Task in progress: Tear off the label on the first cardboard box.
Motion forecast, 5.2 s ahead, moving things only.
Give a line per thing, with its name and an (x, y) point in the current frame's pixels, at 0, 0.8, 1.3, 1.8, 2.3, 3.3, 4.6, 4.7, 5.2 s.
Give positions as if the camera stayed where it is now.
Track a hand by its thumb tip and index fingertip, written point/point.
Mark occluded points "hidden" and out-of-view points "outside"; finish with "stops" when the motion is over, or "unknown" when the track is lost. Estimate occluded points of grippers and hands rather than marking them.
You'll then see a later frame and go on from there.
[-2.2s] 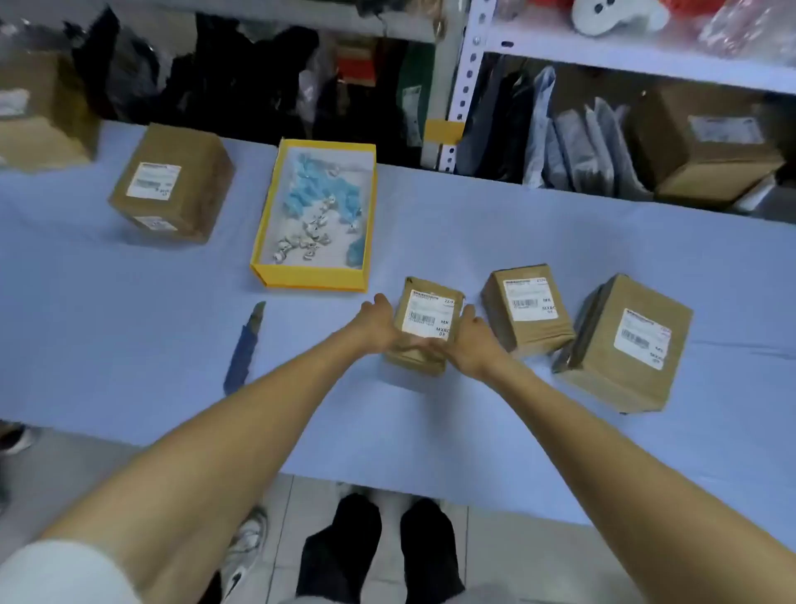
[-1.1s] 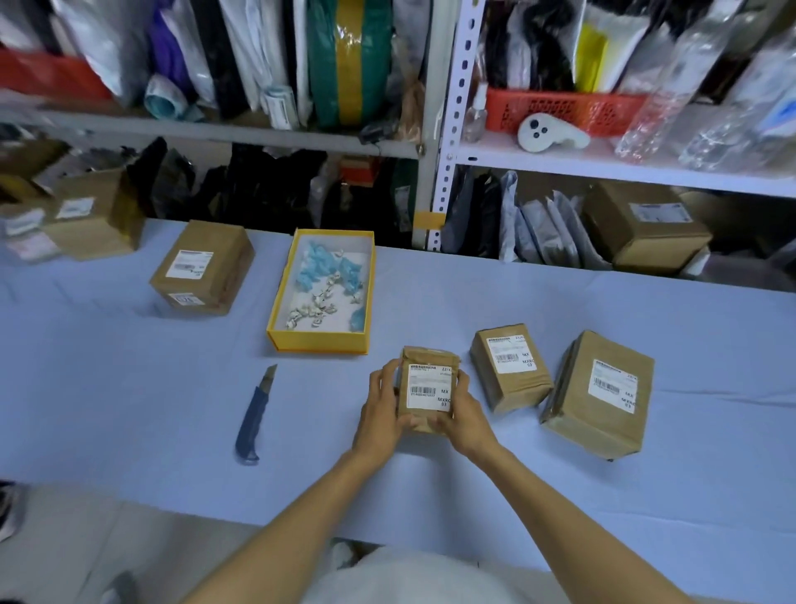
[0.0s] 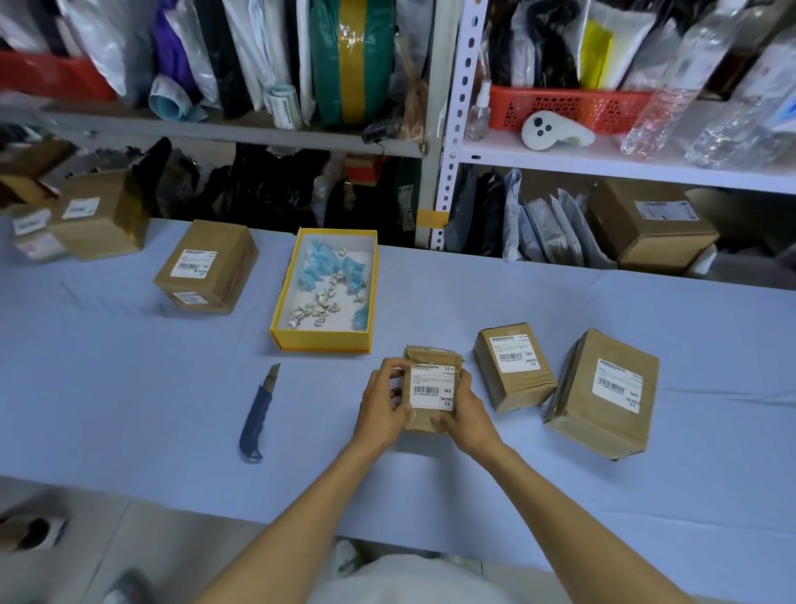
left hand: (403, 405)/(413, 370) (411, 367)/(411, 366) (411, 390)/(409, 363) (419, 380)/(417, 366) (413, 368)/(412, 370) (419, 378)/(418, 373) stops
right hand: (441, 416)/(448, 374) (440, 417)/(449, 375) (439, 417)/(450, 373) (438, 418)/(448, 373) (441, 421)/(449, 375) (438, 420)/(448, 374) (440, 431)/(457, 366) stops

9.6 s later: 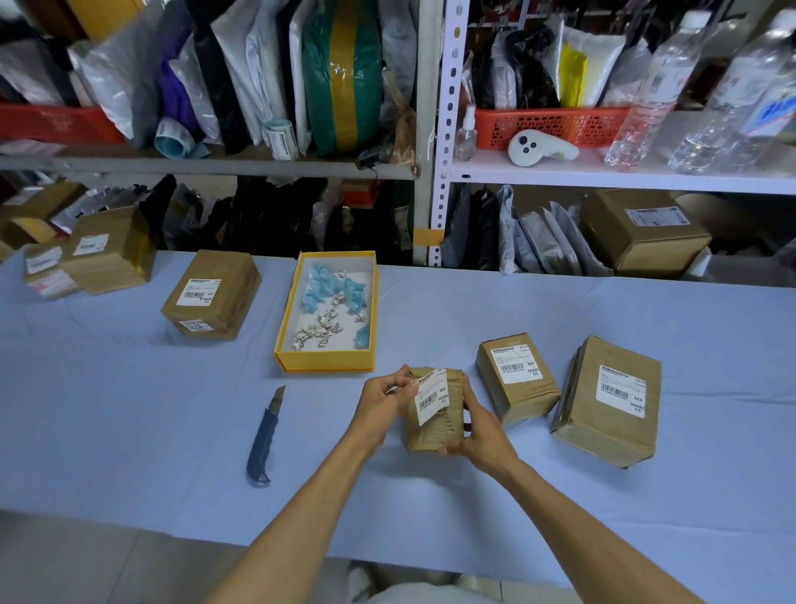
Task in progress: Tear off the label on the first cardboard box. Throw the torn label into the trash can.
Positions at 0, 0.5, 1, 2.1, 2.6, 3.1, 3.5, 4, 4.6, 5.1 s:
small taped cardboard box: (437, 410) (435, 409) (434, 410) (439, 419) (439, 420) (437, 415) (437, 413) (435, 408) (436, 387) (431, 347)
white barcode label: (432, 396) (407, 382) hidden (396, 349) (398, 358) (406, 370) (407, 359) (403, 354) (412, 335) (412, 304)
left hand: (418, 385)/(425, 388) (398, 376)/(409, 375) (409, 390)/(381, 352) (413, 420)/(395, 369) (416, 416)/(398, 378) (407, 418)/(400, 383) (410, 412)/(399, 376) (409, 402)/(395, 369) (414, 386)/(404, 350) (414, 358)/(411, 319)
right hand: (440, 451)/(460, 374) (444, 447)/(462, 372) (443, 449)/(457, 372) (417, 435)/(456, 388) (412, 409)/(460, 379) (428, 428)/(453, 389) (457, 394)/(461, 362) (464, 386)/(457, 378) (460, 379)/(447, 374) (448, 361)/(447, 336)

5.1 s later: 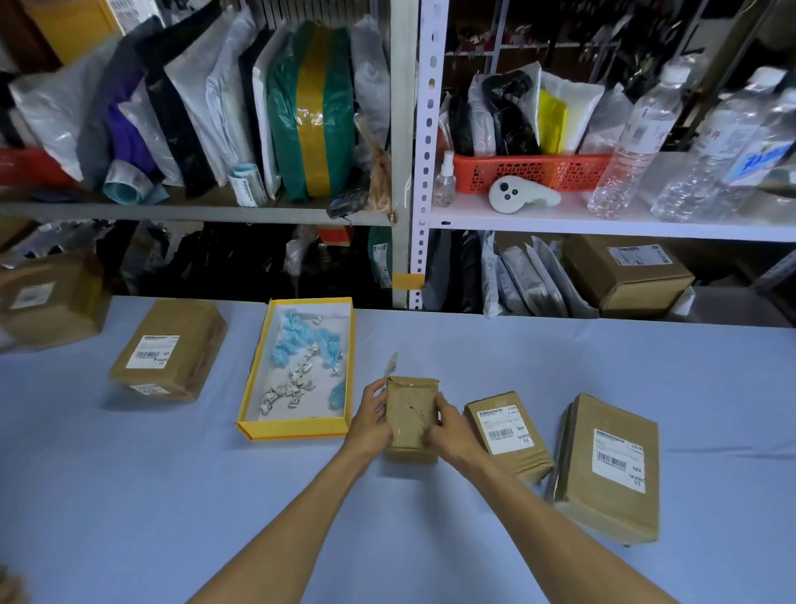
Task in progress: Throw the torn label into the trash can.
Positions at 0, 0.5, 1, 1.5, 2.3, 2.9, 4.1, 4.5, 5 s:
white barcode label: (391, 365) (394, 369) (418, 419) (423, 492) (439, 477) (428, 460) (436, 464) (501, 447) (684, 481)
left hand: (394, 428)/(390, 382) (390, 429)/(389, 383) (410, 440)/(402, 423) (413, 464)/(397, 460) (431, 471)/(431, 464) (438, 459)/(425, 459) (435, 460)/(435, 456) (496, 449)/(499, 446) (678, 482)/(684, 479)
right hand: (431, 432)/(429, 396) (422, 432)/(424, 399) (420, 441)/(424, 409) (444, 492)/(426, 483) (449, 481)/(440, 468) (429, 468)/(439, 456) (437, 458)/(440, 471) (504, 452)/(492, 453) (685, 486)/(686, 485)

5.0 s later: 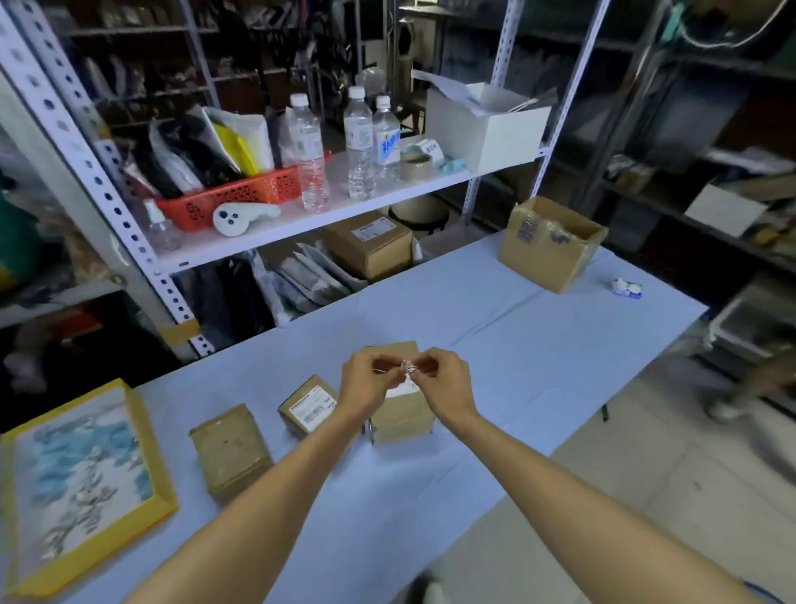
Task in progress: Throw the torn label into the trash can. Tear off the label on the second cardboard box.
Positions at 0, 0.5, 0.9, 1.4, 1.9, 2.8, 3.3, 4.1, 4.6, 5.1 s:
white barcode label: (408, 367) (471, 299) (525, 283) (575, 241) hidden hidden hidden hidden hidden hidden
small cardboard box with label: (312, 410) (312, 410) (312, 410) (312, 410) (312, 410) (312, 410) (312, 410) (312, 410) (322, 416) (328, 416)
left hand: (407, 370)/(407, 366) (471, 301)/(471, 297) (521, 283)/(521, 282) (573, 243)/(571, 243) (586, 217)/(586, 216) (562, 207)/(558, 201) (454, 284)/(448, 278) (330, 371)/(333, 363) (330, 413)/(297, 413) (335, 431)/(309, 427)
right hand: (409, 370)/(410, 369) (472, 300)/(475, 299) (530, 282)/(530, 280) (581, 242)/(579, 243) (603, 210)/(591, 212) (572, 200)/(566, 208) (463, 263)/(451, 265) (374, 343)/(369, 336) (333, 401)/(333, 387) (344, 416)/(347, 398)

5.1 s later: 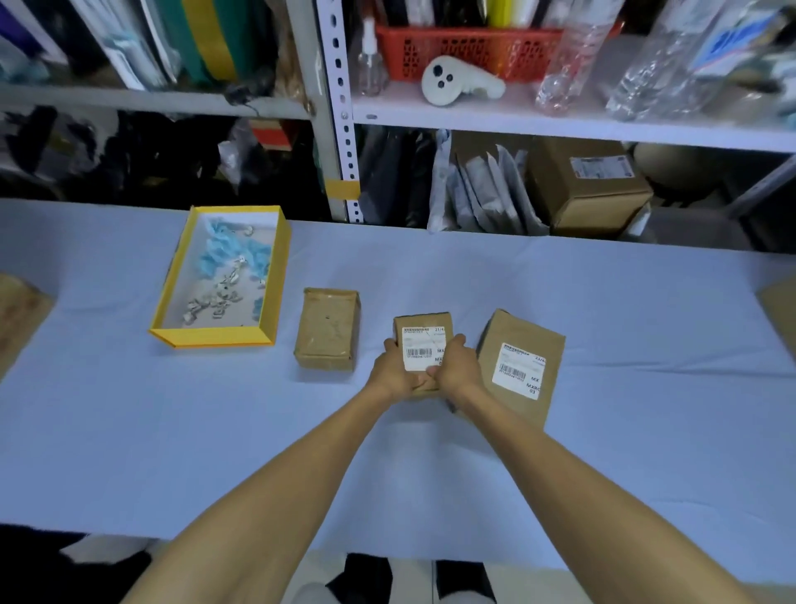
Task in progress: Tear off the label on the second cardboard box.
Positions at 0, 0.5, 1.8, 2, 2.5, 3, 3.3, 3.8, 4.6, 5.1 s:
small cardboard box with label: (424, 354) (459, 360) (427, 368) stops
left hand: (422, 376)/(401, 352) (453, 391)/(434, 350) (423, 403)/(404, 344) (418, 406)/(411, 348) (416, 411)/(408, 352) (413, 408)/(406, 350) (413, 405)/(406, 352) (411, 403)/(406, 348) (411, 405)/(414, 362) (410, 404)/(405, 347)
right hand: (439, 368)/(452, 350) (470, 386)/(488, 361) (442, 400)/(453, 371) (442, 399)/(453, 370) (443, 394)/(452, 369) stops

